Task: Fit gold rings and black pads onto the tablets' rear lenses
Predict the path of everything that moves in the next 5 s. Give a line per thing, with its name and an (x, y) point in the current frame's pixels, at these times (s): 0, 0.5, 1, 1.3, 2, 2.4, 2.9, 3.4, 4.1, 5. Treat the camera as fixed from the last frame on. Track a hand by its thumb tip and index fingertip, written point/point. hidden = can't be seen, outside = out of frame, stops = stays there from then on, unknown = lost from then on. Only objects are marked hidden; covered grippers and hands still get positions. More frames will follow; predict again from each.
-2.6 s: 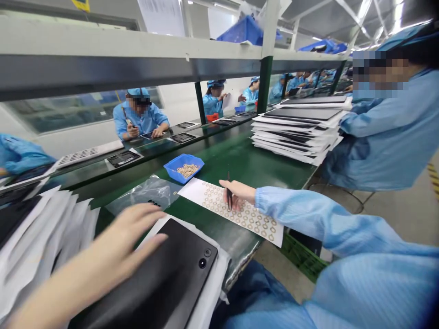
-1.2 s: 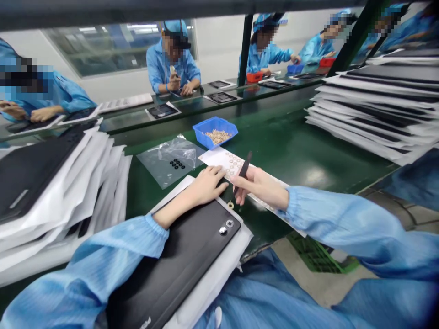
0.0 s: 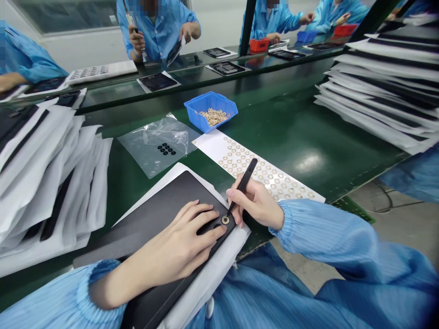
black tweezers: (244, 183) (249, 188) (253, 190) (256, 195) (214, 91) (177, 135) (176, 147) (172, 134) (172, 138) (205, 164)
clear plastic film with black pads: (160, 144) (160, 144) (160, 144) (160, 144) (160, 144) (160, 144) (158, 143) (156, 136) (154, 136) (146, 148)
left hand: (209, 242)/(227, 231) (212, 239)/(226, 222) (214, 238)/(227, 223) (213, 236)/(222, 229) (214, 242)/(220, 236) (145, 167)/(141, 171) (140, 150)/(138, 157) (146, 140)/(152, 143) (160, 141)/(164, 144) (163, 170)/(149, 179)
right hand: (226, 191)/(234, 196) (229, 197)/(235, 202) (233, 200)/(237, 204) (234, 206)/(238, 209) (206, 91)/(207, 92) (179, 139)/(182, 140) (178, 151)/(180, 152) (165, 137)/(171, 141) (165, 147)/(166, 150) (197, 183)/(205, 185)

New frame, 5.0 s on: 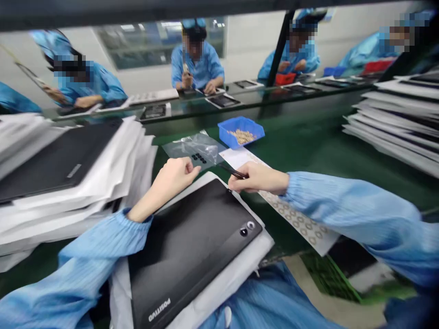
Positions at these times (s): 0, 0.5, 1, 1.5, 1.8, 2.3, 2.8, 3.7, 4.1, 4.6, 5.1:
black tweezers: (237, 175) (264, 211) (259, 212) (298, 203) (291, 217) (290, 216) (289, 215) (289, 216) (288, 215) (286, 212) (213, 150)
round black lens pad: (229, 189) (251, 225) stops
left hand: (200, 175)/(189, 180) (231, 204)/(220, 210) (230, 204)/(220, 211) (240, 219)/(252, 220) stops
right hand: (229, 189)/(235, 192) (251, 223)/(255, 228) (252, 225)/(256, 229) (279, 197)/(271, 221) (273, 212)/(272, 223) (267, 212)/(270, 222) (265, 212)/(269, 223) (267, 211)/(270, 223) (266, 212)/(270, 223) (260, 210)/(267, 219) (201, 160)/(208, 161)

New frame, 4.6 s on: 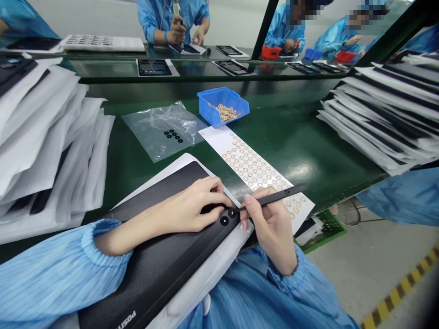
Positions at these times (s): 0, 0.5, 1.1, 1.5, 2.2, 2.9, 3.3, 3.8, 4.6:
black tweezers: (272, 197) (190, 121) (210, 123) (267, 185) (219, 165) (229, 132) (243, 126) (272, 125) (245, 134)
black tablet: (167, 244) (167, 244) (167, 244) (167, 244) (167, 244) (177, 222) hidden outside (51, 60)
white foam sheet: (209, 269) (209, 269) (209, 269) (209, 269) (209, 269) (216, 259) (94, 150) outside outside
white sheet of gold rings: (252, 168) (252, 168) (252, 168) (252, 168) (246, 193) (246, 191) (246, 191) (246, 191) (248, 189)
round black lens pad: (233, 213) (231, 214) (231, 214) (231, 214) (231, 214) (250, 188) hidden hidden hidden
left hand: (221, 209)/(232, 210) (221, 209)/(233, 209) (213, 196)/(223, 192) (201, 177)/(202, 171) (178, 164)/(175, 170) (180, 146)/(171, 155) unknown
right hand: (245, 195)/(250, 205) (174, 135)/(184, 138) (213, 134)/(221, 141) (278, 193)/(266, 191) (204, 171)/(217, 178) (215, 149)/(222, 147) (236, 119)/(235, 147) (263, 110)/(257, 141) (232, 135)/(238, 140)

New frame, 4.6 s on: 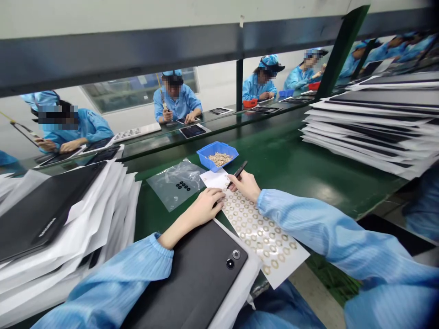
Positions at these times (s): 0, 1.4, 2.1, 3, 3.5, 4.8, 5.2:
black tweezers: (237, 175) (250, 220) (253, 224) (253, 222) (257, 226) (218, 144) (197, 172)
left hand: (223, 203)/(226, 198) (219, 271)/(234, 265) (222, 271)/(237, 257) (219, 271)/(238, 255) (223, 268)/(234, 256) (224, 272)/(237, 264) (174, 201)/(170, 200)
right hand: (228, 177)/(233, 180) (237, 223)/(244, 230) (239, 231)/(244, 236) (238, 225)/(246, 230) (244, 229)/(245, 233) (212, 145)/(214, 146) (197, 177)/(199, 177)

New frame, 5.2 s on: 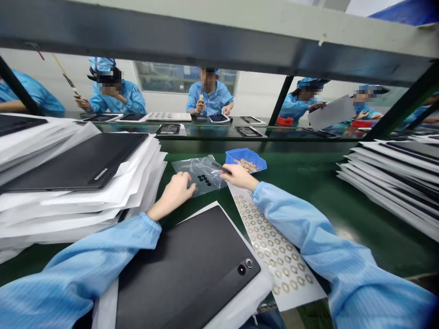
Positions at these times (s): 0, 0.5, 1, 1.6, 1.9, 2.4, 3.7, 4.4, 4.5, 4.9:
black tweezers: (224, 170) (214, 181) (215, 178) (214, 174) (210, 177) (206, 181) (264, 242) (260, 246) (261, 247) (294, 245)
clear plastic film with black pads: (201, 174) (200, 175) (199, 170) (199, 176) (198, 176) (199, 174) (209, 185) stops
left hand: (196, 189)/(193, 188) (182, 173)/(179, 173) (192, 168)/(193, 174) (200, 174)/(201, 177) (200, 175)/(201, 178) (200, 175)/(201, 179) (227, 213)/(218, 216) (228, 216)/(219, 222) (231, 222)/(222, 229) (234, 263)/(250, 262)
right hand: (222, 175)/(224, 176) (214, 186)/(217, 187) (215, 184)/(218, 187) (205, 177)/(206, 180) (205, 180)/(208, 183) (206, 185)/(205, 186) (254, 262)/(255, 267) (253, 261)/(255, 264) (250, 260)/(254, 264) (278, 238)/(272, 255)

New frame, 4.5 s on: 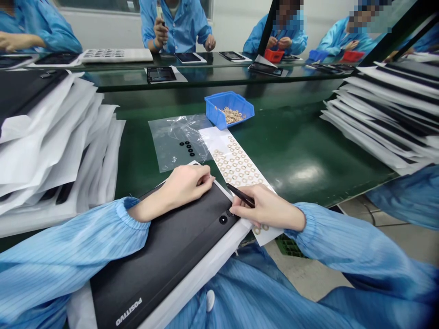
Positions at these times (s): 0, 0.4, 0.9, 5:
black tweezers: (242, 196) (276, 191) (264, 194) (221, 149)
left hand: (210, 179)/(201, 187) (215, 218)/(231, 213) (215, 216)/(229, 215) outside
right hand: (231, 210)/(236, 213) (260, 186)/(253, 203) (247, 206)/(245, 204) (208, 152)/(216, 162)

